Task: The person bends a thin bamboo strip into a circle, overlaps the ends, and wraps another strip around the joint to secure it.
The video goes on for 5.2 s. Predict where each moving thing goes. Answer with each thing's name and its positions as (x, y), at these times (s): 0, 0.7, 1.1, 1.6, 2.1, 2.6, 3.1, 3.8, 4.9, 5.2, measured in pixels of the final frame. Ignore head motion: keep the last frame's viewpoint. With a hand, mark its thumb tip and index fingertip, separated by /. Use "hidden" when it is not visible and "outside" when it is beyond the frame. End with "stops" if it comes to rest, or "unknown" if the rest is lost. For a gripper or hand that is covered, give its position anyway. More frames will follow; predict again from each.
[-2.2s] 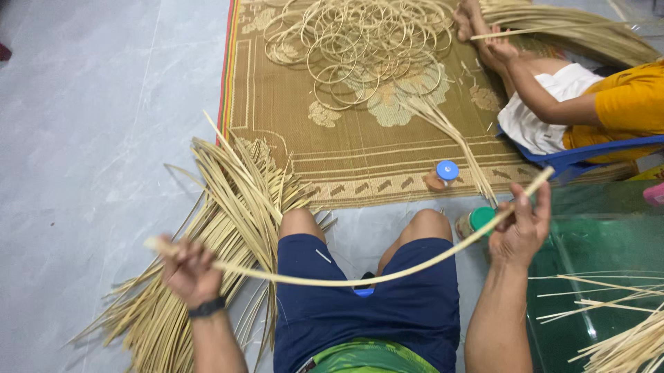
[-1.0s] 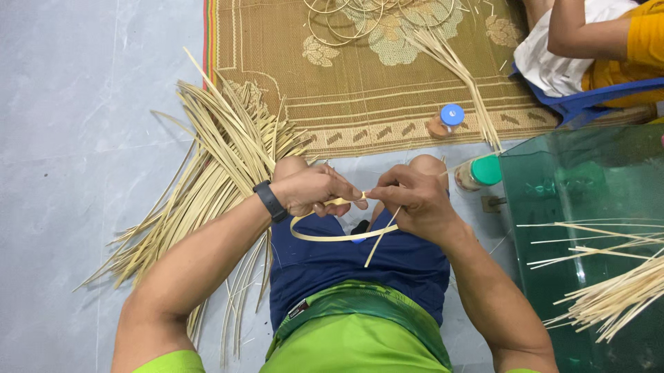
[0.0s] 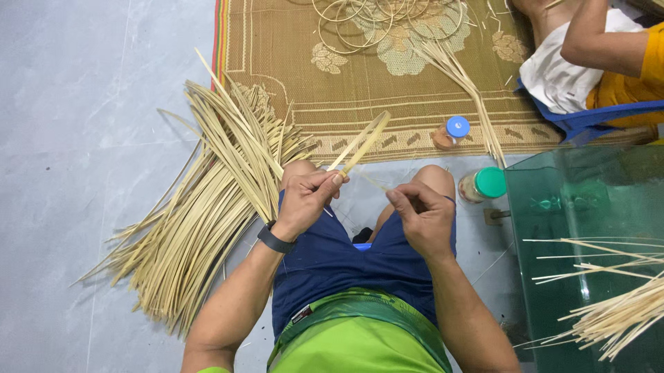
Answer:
flat bamboo hoop strip: (376, 130) (384, 166) (386, 159) (398, 168) (380, 177) (413, 215) (368, 143) (358, 123) (422, 305) (282, 247)
thin bamboo binding strip: (376, 183) (353, 188) (335, 178) (364, 203) (361, 209) (409, 202) (385, 202) (350, 202) (339, 209) (337, 210)
left hand: (340, 179)/(347, 181) (344, 194)/(350, 204) (346, 191)/(353, 187) (346, 196)/(355, 198) (346, 207)/(353, 198) (364, 241)/(366, 248) (349, 218)/(354, 217) (340, 210)/(345, 195) (327, 230)/(328, 228) (320, 207)/(326, 208)
right hand: (391, 193)/(393, 194) (351, 181)/(355, 182) (372, 178)/(378, 164) (374, 204)/(369, 210) (368, 197)/(364, 202) (384, 195)/(380, 196) (358, 218)/(359, 212) (354, 211)/(353, 208) (330, 213)/(333, 209) (341, 205)/(342, 198)

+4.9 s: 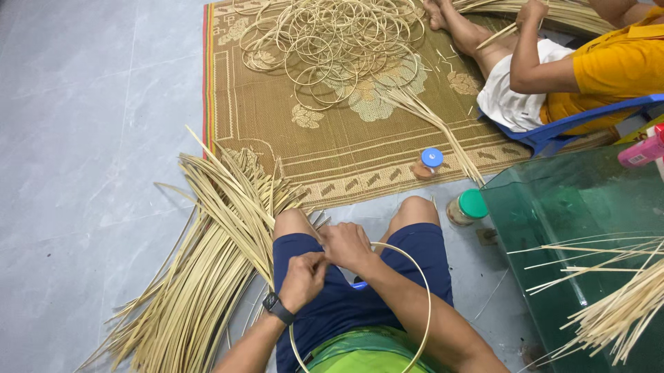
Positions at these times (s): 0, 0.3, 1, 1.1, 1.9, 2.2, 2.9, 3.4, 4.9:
flat bamboo hoop strip: (426, 326) (282, 285) (281, 307) (299, 311) (363, 263) (400, 215) (429, 237) (490, 273) (389, 345)
thin bamboo binding strip: (331, 239) (329, 241) (300, 234) (336, 240) (352, 260) (359, 269) (335, 231) (366, 211) (356, 230)
left hand: (324, 263)/(325, 261) (315, 242)/(321, 242) (327, 236)/(327, 249) (325, 238)/(326, 249) (299, 220)/(295, 219) (324, 230)/(322, 229) (320, 233)/(313, 230) (364, 232)/(360, 239) (327, 222)/(340, 236)
right hand: (325, 247)/(328, 243) (332, 236)/(333, 229) (331, 244)/(337, 243) (333, 244)/(336, 246) (377, 219)/(374, 213) (351, 232)/(349, 245) (352, 233)/(348, 242) (357, 159)/(359, 185) (346, 238)/(352, 227)

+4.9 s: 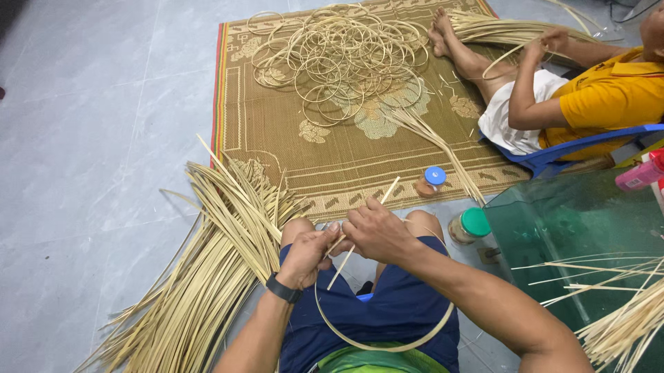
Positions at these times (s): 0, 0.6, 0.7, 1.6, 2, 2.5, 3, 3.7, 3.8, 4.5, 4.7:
flat bamboo hoop strip: (389, 348) (399, 354) (399, 355) (374, 341) (372, 340) (369, 342) (364, 340) (351, 280) (352, 285) hidden hidden
thin bamboo binding strip: (361, 234) (384, 218) (384, 219) (373, 237) (386, 234) hidden hidden (421, 188) (435, 165) hidden hidden
left hand: (333, 226)/(344, 241) (328, 216)/(334, 253) (326, 218)/(339, 251) (326, 237)/(320, 260) (318, 239)/(318, 261) (308, 246)/(310, 268) (299, 248)/(304, 266) (279, 194)/(293, 207) (283, 197)/(295, 213) (255, 266)/(264, 267) (273, 279)/(251, 288)
right hand: (351, 242)/(357, 231) (342, 248)/(352, 244) (339, 247)/(351, 244) (361, 233)/(387, 238) (378, 230)/(383, 234) (401, 229)/(409, 252) (413, 232)/(402, 249) (414, 174)/(395, 182) (404, 170)/(390, 182) (376, 171)/(369, 171) (361, 186)/(358, 191)

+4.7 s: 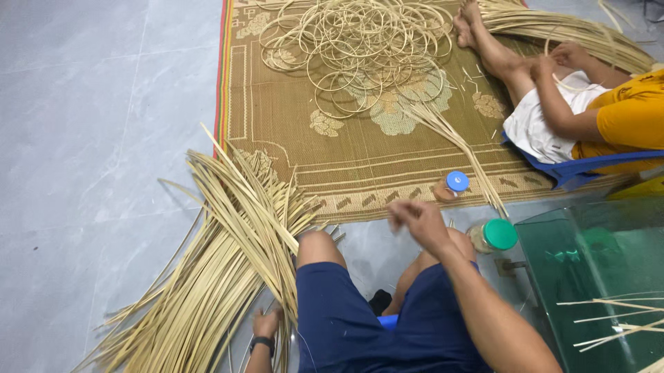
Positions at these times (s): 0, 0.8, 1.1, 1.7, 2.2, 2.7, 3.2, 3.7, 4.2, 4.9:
thin bamboo binding strip: hidden (444, 278) (453, 289) (526, 232) (605, 250) (601, 264) (423, 326) (432, 337) (424, 247) (378, 262)
flat bamboo hoop strip: hidden (253, 260) (214, 240) (405, 323) (412, 324) (403, 355) (382, 357) (382, 345) (427, 182) (389, 203)
left hand: (284, 292)/(259, 299) (253, 318)/(248, 311) (214, 348)/(214, 336) outside (147, 347)/(165, 350) (294, 265)/(297, 282) (374, 290)/(371, 297) (376, 302)/(380, 311) (380, 249)/(386, 244) (353, 258)/(360, 259)
right hand: (392, 206)/(386, 208) (424, 270)/(427, 270) (419, 251)/(405, 262) (535, 212)/(541, 207) (563, 232)/(593, 222) (532, 234)/(533, 224) (420, 312)/(393, 307) (415, 314)/(417, 298) (450, 264)/(445, 257) (394, 271)/(394, 270)

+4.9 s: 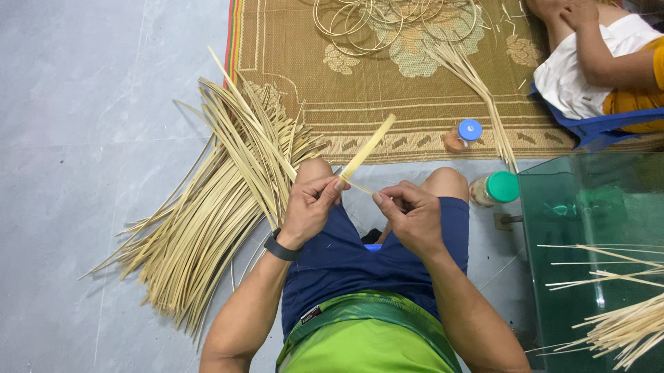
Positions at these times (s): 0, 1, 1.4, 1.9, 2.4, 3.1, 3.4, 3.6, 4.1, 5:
thin bamboo binding strip: (363, 190) (358, 208) (357, 227) (356, 249) (378, 243) (340, 216) (323, 205) (339, 232) (344, 226) (352, 216)
flat bamboo hoop strip: (380, 133) (383, 150) (457, 237) (378, 137) (467, 223) (448, 181) (393, 149) (366, 130) (386, 157) (259, 265)
left hand: (339, 184)/(347, 188) (345, 198)/(354, 202) (392, 265)/(395, 272) (358, 211)/(354, 216) (390, 268)/(397, 270) (374, 239)/(380, 247) (353, 224)/(359, 229) (348, 217)/(358, 212) (316, 216)/(314, 206) (329, 205)/(335, 208)
right hand: (378, 199)/(378, 199) (373, 233)/(372, 227) (370, 204)/(366, 211) (369, 228)/(364, 223) (359, 219)/(353, 224) (381, 201)/(373, 211) (357, 216)/(352, 214) (353, 225)/(350, 212) (316, 204)/(307, 202) (355, 210)/(344, 207)

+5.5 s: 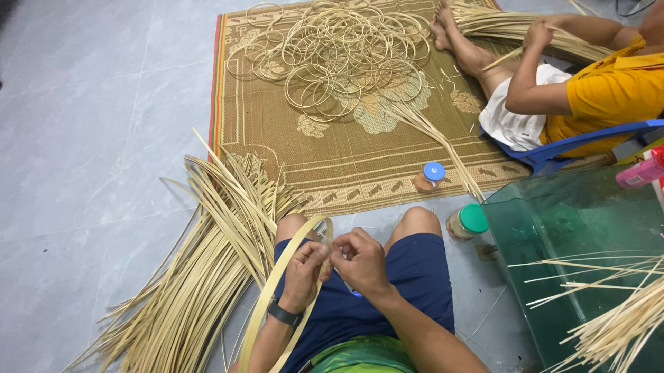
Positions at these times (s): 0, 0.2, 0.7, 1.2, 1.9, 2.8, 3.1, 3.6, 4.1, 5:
thin bamboo binding strip: (334, 249) (332, 254) (339, 244) (347, 233) hidden hidden hidden (360, 204) hidden hidden
flat bamboo hoop strip: (259, 311) (282, 315) (389, 261) (409, 229) (466, 290) (388, 342) (391, 343) (362, 317) (358, 279) (337, 283)
left hand: (323, 247)/(327, 250) (323, 246)/(324, 259) (288, 213)/(286, 218) (342, 241)/(347, 232) (361, 242)/(355, 248) (341, 215)/(336, 249) (333, 211)/(332, 250) (307, 213)/(307, 236) (285, 207)/(304, 216) (256, 231)/(264, 234)
right hand: (334, 247)/(338, 245) (329, 253)/(334, 252) (413, 213)/(405, 213) (351, 239)/(355, 259) (365, 193)/(364, 199) (341, 249)/(356, 233) (343, 244)/(357, 239) (374, 205)/(384, 212) (429, 195)/(408, 204) (382, 186)/(380, 195)

